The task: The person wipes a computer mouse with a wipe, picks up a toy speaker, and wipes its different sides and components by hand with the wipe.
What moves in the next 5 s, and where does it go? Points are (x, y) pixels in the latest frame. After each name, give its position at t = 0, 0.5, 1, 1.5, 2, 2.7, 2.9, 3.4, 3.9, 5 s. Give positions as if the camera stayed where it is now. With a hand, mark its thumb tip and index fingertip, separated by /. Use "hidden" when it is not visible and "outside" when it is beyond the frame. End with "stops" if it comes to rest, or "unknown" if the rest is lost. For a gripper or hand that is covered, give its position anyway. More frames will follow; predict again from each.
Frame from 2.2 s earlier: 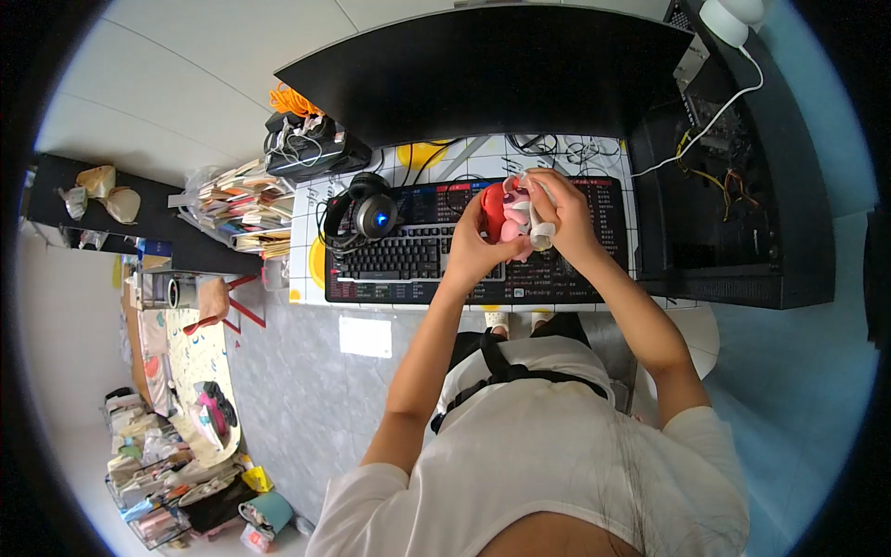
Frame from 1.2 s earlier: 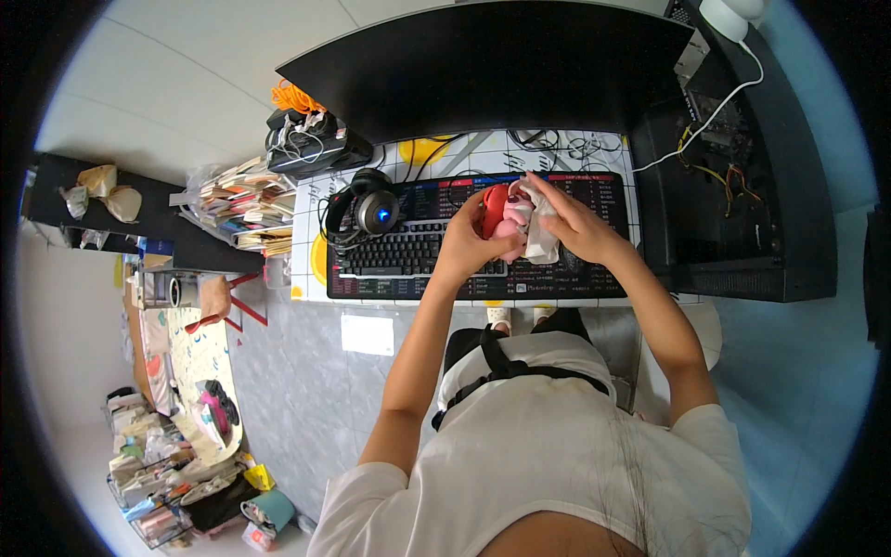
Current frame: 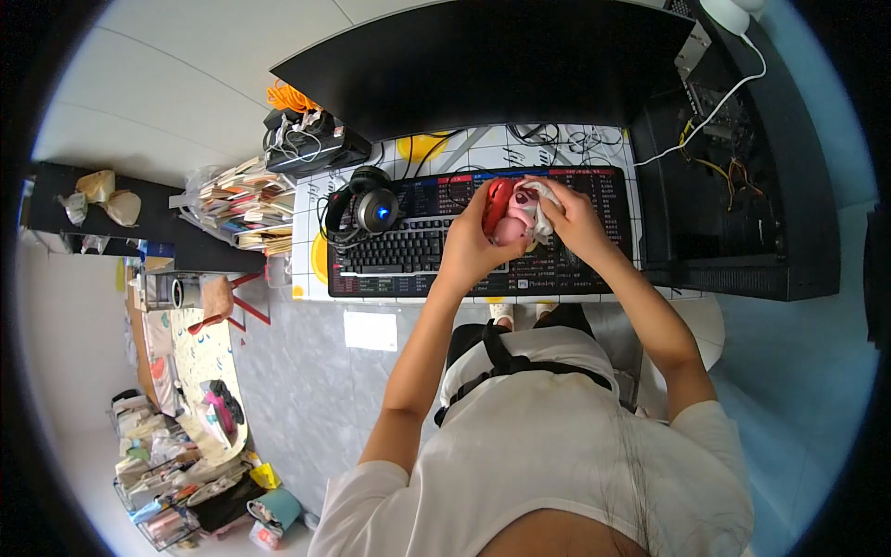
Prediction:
pink and red toy speaker: (511, 216) (508, 215) (506, 225) (509, 225) (514, 230) (514, 224) (510, 221) (497, 211) (494, 204) (564, 212)
white wipe: (543, 210) (543, 220) (537, 229) (538, 214) (541, 216) (563, 196) (555, 205) (524, 210) (522, 206) (595, 190)
left hand: (528, 241)/(496, 184) (524, 243)/(499, 188) (520, 248)/(504, 196) (526, 252)/(501, 196) (529, 255)/(503, 203) (518, 249)/(492, 198) (513, 247)/(489, 195) (507, 230)/(478, 186) (507, 227)/(479, 185) (577, 230)/(548, 192)
right hand: (543, 200)/(532, 177) (544, 208)/(531, 183) (540, 223)/(533, 180) (540, 214)/(541, 192) (548, 214)/(546, 191) (565, 193)/(565, 177) (570, 205)/(558, 184) (537, 233)/(534, 201) (538, 223)/(527, 199) (598, 202)/(603, 193)

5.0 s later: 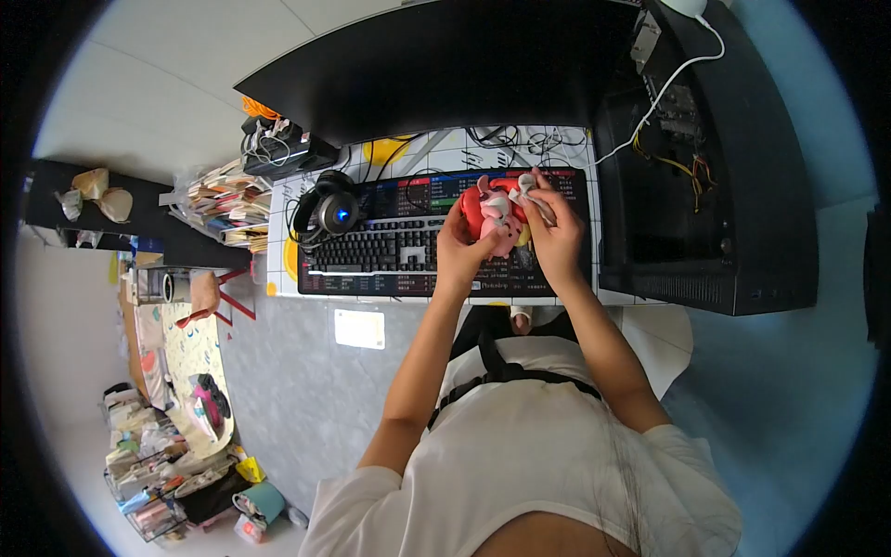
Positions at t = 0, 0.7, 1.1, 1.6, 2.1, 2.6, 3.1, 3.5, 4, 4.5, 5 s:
pink and red toy speaker: (494, 214) (486, 198) (495, 180) (454, 168) (433, 226) (422, 239) (433, 184) (423, 220) (417, 247) (428, 253) (430, 232)
white wipe: (526, 191) (512, 178) (526, 158) (489, 147) (421, 191) (415, 210) (461, 146) (422, 189) (403, 220) (426, 218) (449, 201)
left hand: (505, 232)/(480, 195) (499, 213)/(478, 178) (474, 205)/(465, 165) (469, 200)/(444, 149) (456, 249)/(423, 190) (444, 256)/(429, 209) (437, 228)/(410, 155) (430, 245)/(409, 191) (423, 270)/(411, 218) (430, 283)/(425, 226) (424, 262)/(428, 189)
right hand: (529, 203)/(534, 194) (508, 193)/(515, 186) (519, 169)/(525, 166) (482, 162)/(491, 156) (425, 196)/(423, 183) (417, 226)/(411, 210) (457, 156)/(465, 138) (442, 202)/(431, 179) (435, 236)/(412, 217) (456, 232)/(435, 217) (457, 213)/(439, 191)

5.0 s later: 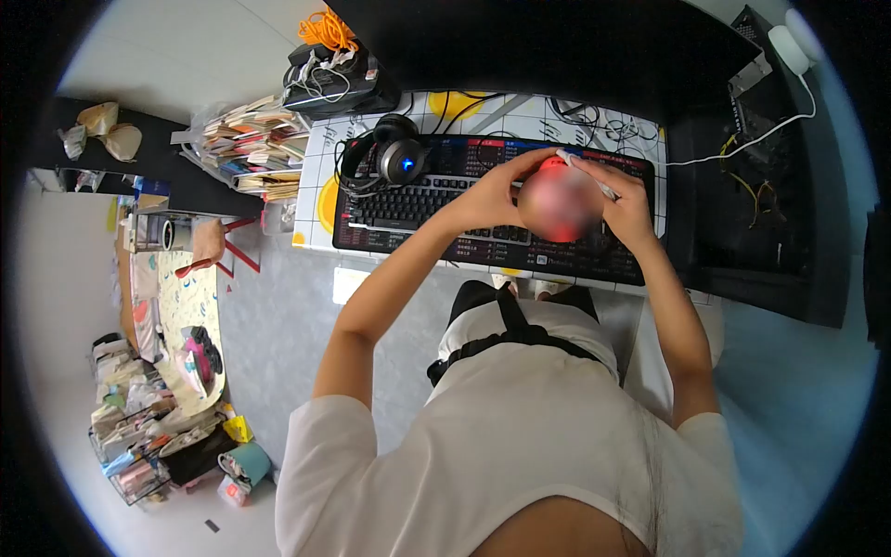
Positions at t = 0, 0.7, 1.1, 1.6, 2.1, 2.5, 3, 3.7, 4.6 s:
pink and red toy speaker: (558, 199) (555, 202) (550, 198) (550, 213) (548, 217) (555, 218) (546, 193) (551, 177) (553, 192)
white wipe: (585, 171) (554, 155) (574, 161) (590, 178) (604, 205) (563, 165) (594, 186) (603, 178) (581, 194)
left hand: (551, 230)/(557, 153) (551, 233)/(557, 164) (551, 221)/(550, 172) (550, 229)/(554, 190) (545, 231)/(550, 194) (551, 236)/(554, 201) (531, 198)/(530, 163) (552, 193)/(545, 176) (556, 219)/(540, 157)
right hand: (589, 185)/(578, 158) (579, 180)/(562, 160) (598, 188)/(582, 175) (604, 206)/(591, 199) (618, 226)/(608, 214) (588, 193)/(578, 179) (607, 205)/(601, 187) (605, 187)/(606, 166) (593, 205)/(589, 187)

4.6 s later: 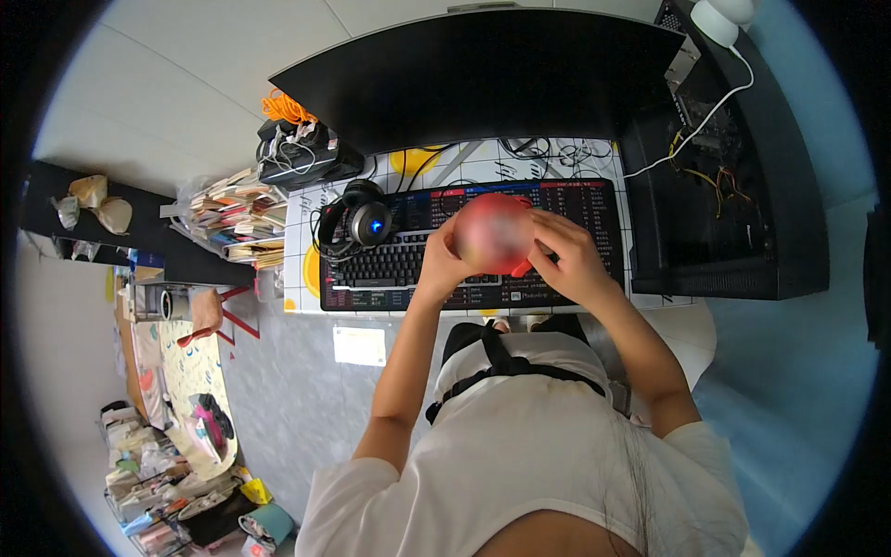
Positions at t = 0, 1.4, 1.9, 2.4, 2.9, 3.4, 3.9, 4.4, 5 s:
pink and red toy speaker: (497, 235) (499, 244) (502, 247) (511, 254) (504, 236) (509, 238) (512, 246) (510, 251) (517, 250)
white wipe: (517, 234) (515, 244) (536, 238) (542, 245) (486, 235) (499, 242) (512, 249) hidden hidden
left hand: (501, 261)/(482, 205) (510, 278)/(497, 212) (517, 276)/(513, 223) (515, 285)/(519, 222) (505, 258)/(493, 199) (507, 259)/(500, 200) (516, 268)/(520, 213) (512, 265)/(514, 209) (522, 262)/(523, 205)
right hand: (531, 242)/(522, 226) (527, 252)/(515, 234) (529, 242)/(527, 233) (541, 248)/(535, 231) (517, 252)/(504, 232) (523, 250)/(511, 236) (529, 260)/(523, 244) (525, 254)/(522, 237) (533, 250)/(532, 231)

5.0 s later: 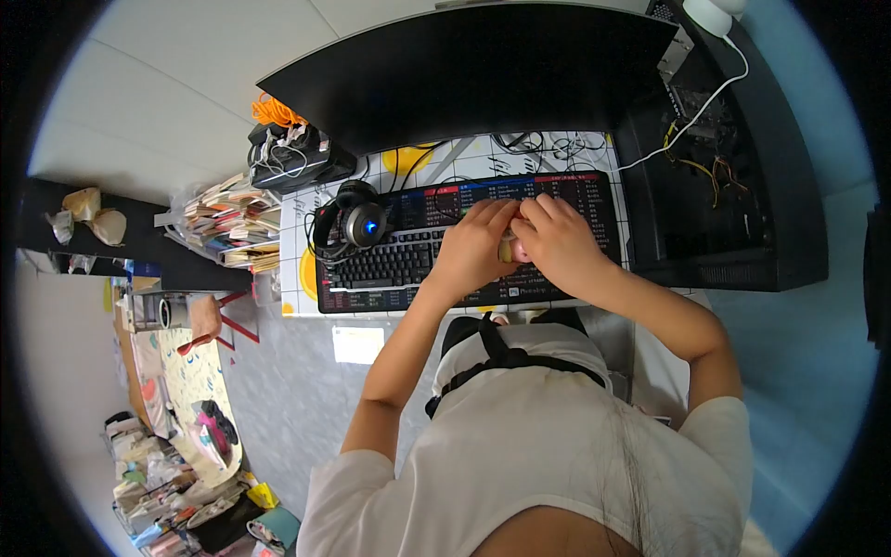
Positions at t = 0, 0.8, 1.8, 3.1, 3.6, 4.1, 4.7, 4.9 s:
pink and red toy speaker: (514, 248) (513, 255) (519, 251) (521, 272) (521, 274) (534, 269) (530, 255) (528, 254)
white wipe: hidden (506, 232) (516, 223) (515, 240) (511, 251) (519, 226) (529, 216) (528, 227)
left hand: (519, 259)/(518, 202) (517, 265)/(519, 211) (535, 258)/(517, 214) (530, 265)/(522, 241) (538, 276)/(522, 250) (542, 264)/(535, 247) (531, 250)/(527, 228) (527, 254)/(522, 225)
right hand: (530, 247)/(528, 228) (525, 268)/(512, 246) (535, 254)/(523, 232) (541, 264)/(528, 247) (531, 262)/(518, 250) (540, 243)/(525, 225) (552, 232)/(550, 221) (551, 248)/(549, 239)

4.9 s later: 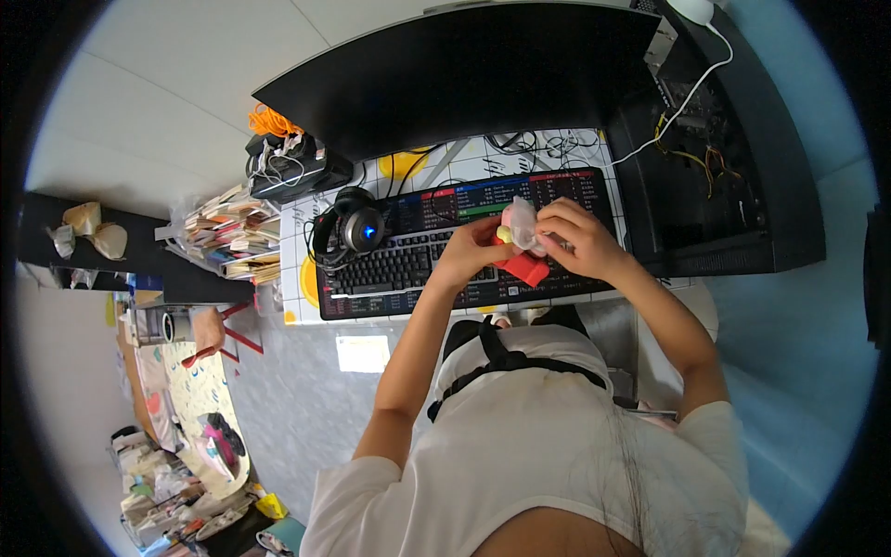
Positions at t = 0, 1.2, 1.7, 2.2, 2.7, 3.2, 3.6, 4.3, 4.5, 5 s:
pink and red toy speaker: (523, 251) (498, 197) (506, 201) (503, 210) (488, 205) (491, 215) (498, 214) (508, 220) (509, 215) (516, 211)
white wipe: (522, 223) (538, 185) (547, 203) (544, 201) (542, 191) (525, 198) (527, 213) (530, 225) stops
left hand: (522, 250)/(516, 222) (513, 218)/(483, 190) (525, 228)/(490, 187) (523, 238)/(486, 196) (515, 230)/(468, 200) (508, 235)/(470, 200) (515, 246)/(473, 196) (515, 260)/(479, 196) (497, 258)/(474, 185) (513, 245)/(512, 182)
right hand: (546, 243)/(544, 233) (515, 238)/(523, 202) (529, 236)/(530, 215) (543, 226)/(543, 215) (537, 212)/(540, 205) (522, 217)/(533, 211) (520, 223)/(534, 181) (529, 233)/(528, 183) (530, 229)/(531, 183) (521, 236)/(531, 176)

